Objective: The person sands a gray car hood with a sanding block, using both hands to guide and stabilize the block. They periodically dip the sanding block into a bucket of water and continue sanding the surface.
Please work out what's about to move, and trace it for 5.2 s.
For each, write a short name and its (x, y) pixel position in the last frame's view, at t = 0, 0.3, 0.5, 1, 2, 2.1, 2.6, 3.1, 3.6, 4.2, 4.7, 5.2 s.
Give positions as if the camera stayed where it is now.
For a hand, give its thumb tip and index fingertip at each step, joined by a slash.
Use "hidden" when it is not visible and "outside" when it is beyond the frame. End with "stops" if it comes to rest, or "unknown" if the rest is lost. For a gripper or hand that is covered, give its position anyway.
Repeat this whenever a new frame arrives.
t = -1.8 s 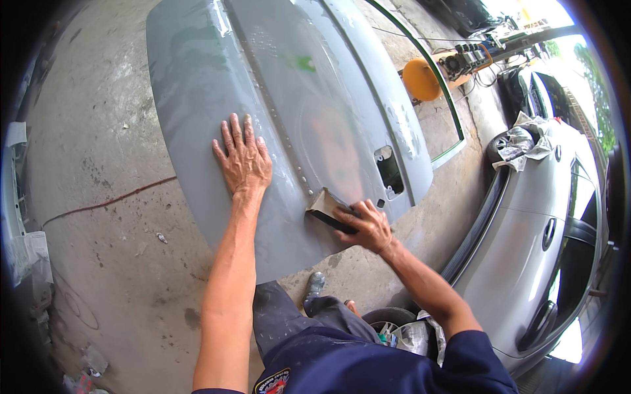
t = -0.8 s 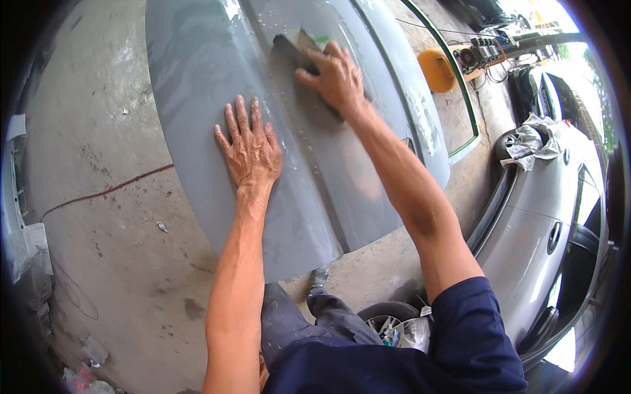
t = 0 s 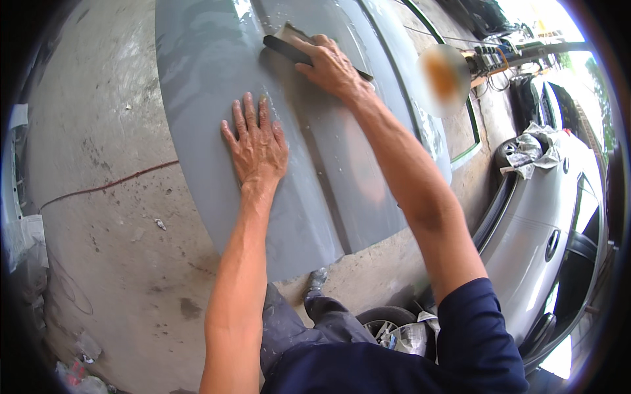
black sanding block with sandpaper: (312, 55) (363, 192) (361, 171) (361, 186) (328, 59) (325, 67) (324, 77) (350, 156) (359, 180) (364, 173) (331, 127) (310, 65)
right hand: (300, 69)/(294, 44) (354, 199)/(350, 178) (355, 185)/(346, 164) (348, 192)/(345, 171) (316, 81)/(316, 62) (311, 77)/(316, 58) (316, 92)/(313, 70) (349, 167)/(336, 150) (349, 189)/(341, 167) (355, 180)/(351, 158) (325, 136)/(325, 111) (301, 79)/(302, 59)

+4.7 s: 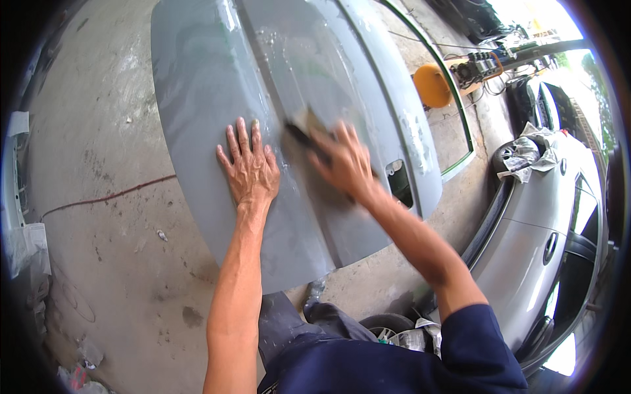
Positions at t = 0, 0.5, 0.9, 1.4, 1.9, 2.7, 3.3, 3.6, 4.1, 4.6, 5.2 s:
black sanding block with sandpaper: (320, 148) (300, 87) (322, 131) (343, 210) (325, 168) (349, 193) (346, 212) (307, 83) (320, 101) (331, 165) (342, 241)
left hand: (266, 147)/(253, 122) (265, 148)/(253, 123) (266, 147)/(255, 122) (265, 146)/(253, 121) (265, 146)/(253, 121) (264, 146)/(252, 121) (263, 146)/(252, 122) (263, 147)/(252, 122) (265, 148)/(253, 123) (267, 147)/(255, 123) (254, 139)/(239, 120)
right hand: (315, 156)/(314, 132) (291, 101)/(292, 81) (319, 145)/(310, 124) (332, 219)/(323, 197) (320, 177)/(313, 153) (342, 203)/(332, 183) (338, 219)/(326, 200) (296, 94)/(295, 71) (315, 113)/(307, 88) (322, 169)/(311, 145) (332, 252)/(326, 234)

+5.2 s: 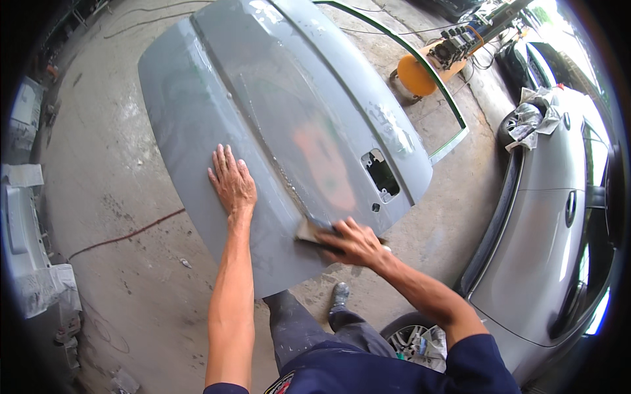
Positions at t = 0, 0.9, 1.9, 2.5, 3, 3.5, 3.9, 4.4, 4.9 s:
black sanding block with sandpaper: (335, 237) (394, 315) (424, 316) (409, 293) (437, 239) (353, 209) (314, 198) (277, 146) (256, 116)
left hand: (239, 159)/(226, 146) (279, 81)/(252, 71) (354, 211)/(329, 192) (282, 78)/(256, 68) (331, 179)/(304, 164) (335, 226)/(326, 215) (334, 203)/(293, 195) (291, 142)/(262, 136) (280, 117)/(251, 113)
right hand: (329, 250)/(317, 233) (385, 320)/(396, 303) (416, 319)/(425, 304) (401, 298)/(410, 279) (428, 243)/(433, 222) (348, 213)/(348, 189) (361, 161)/(362, 140) (353, 134)/(353, 106) (354, 136)/(354, 107)

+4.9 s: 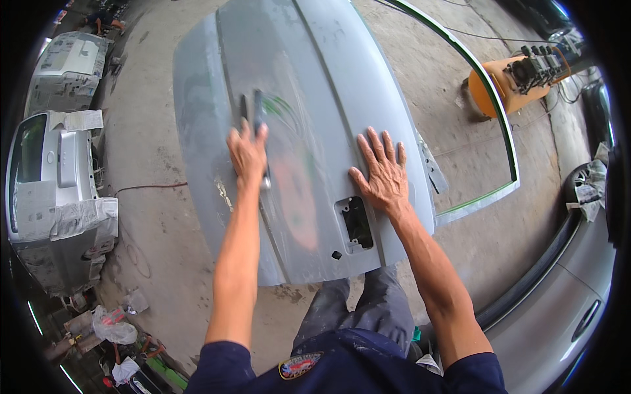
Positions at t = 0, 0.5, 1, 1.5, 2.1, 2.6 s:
black sanding block with sandpaper: (253, 133) (259, 117) (255, 118) (304, 197) (269, 143) (276, 123)
left hand: (276, 138)/(253, 128) (278, 125)/(253, 115) (272, 123)/(248, 105) (308, 207)/(295, 183) (280, 160)/(260, 142) (288, 144)/(268, 124)

